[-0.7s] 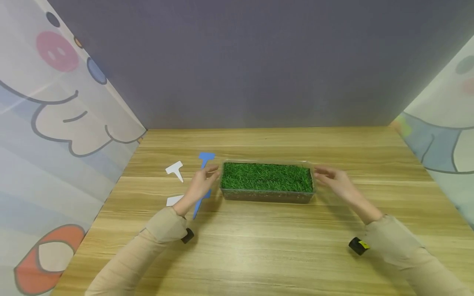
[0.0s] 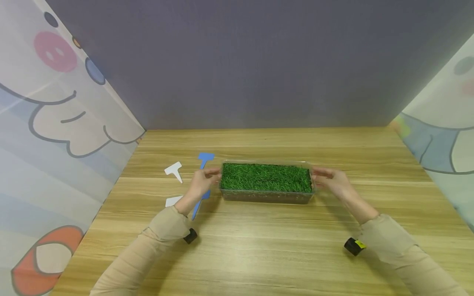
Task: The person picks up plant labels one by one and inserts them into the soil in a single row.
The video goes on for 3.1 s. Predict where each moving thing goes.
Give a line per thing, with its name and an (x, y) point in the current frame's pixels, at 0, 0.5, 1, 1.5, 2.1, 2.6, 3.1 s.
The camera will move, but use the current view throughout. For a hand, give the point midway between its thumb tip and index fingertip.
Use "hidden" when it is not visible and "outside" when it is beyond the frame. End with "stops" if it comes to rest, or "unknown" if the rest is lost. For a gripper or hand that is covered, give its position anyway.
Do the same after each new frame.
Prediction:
left hand: (218, 174) (218, 175) (218, 175) (218, 175) (217, 176) (209, 169) (201, 161)

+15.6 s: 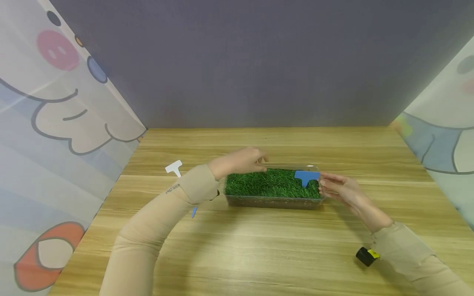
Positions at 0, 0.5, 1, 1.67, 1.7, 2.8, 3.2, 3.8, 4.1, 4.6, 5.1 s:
left hand: (268, 168) (248, 166) (223, 167) (199, 175) (197, 175) (174, 197) (172, 201) stops

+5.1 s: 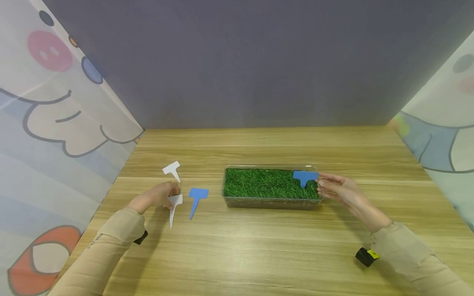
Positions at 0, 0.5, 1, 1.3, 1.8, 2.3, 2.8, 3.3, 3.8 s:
white T-shaped plant label: (174, 204) (175, 204) (173, 203) (171, 199) (171, 198) (172, 193) (181, 175) (195, 165) (211, 162)
left hand: (171, 205) (170, 207) (169, 205) (166, 199) (166, 194) (166, 188) (175, 171) (190, 160) (207, 157)

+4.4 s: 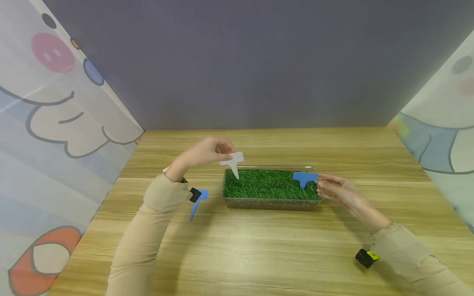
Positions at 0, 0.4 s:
white T-shaped plant label: (233, 161) (245, 162)
left hand: (232, 158) (246, 158)

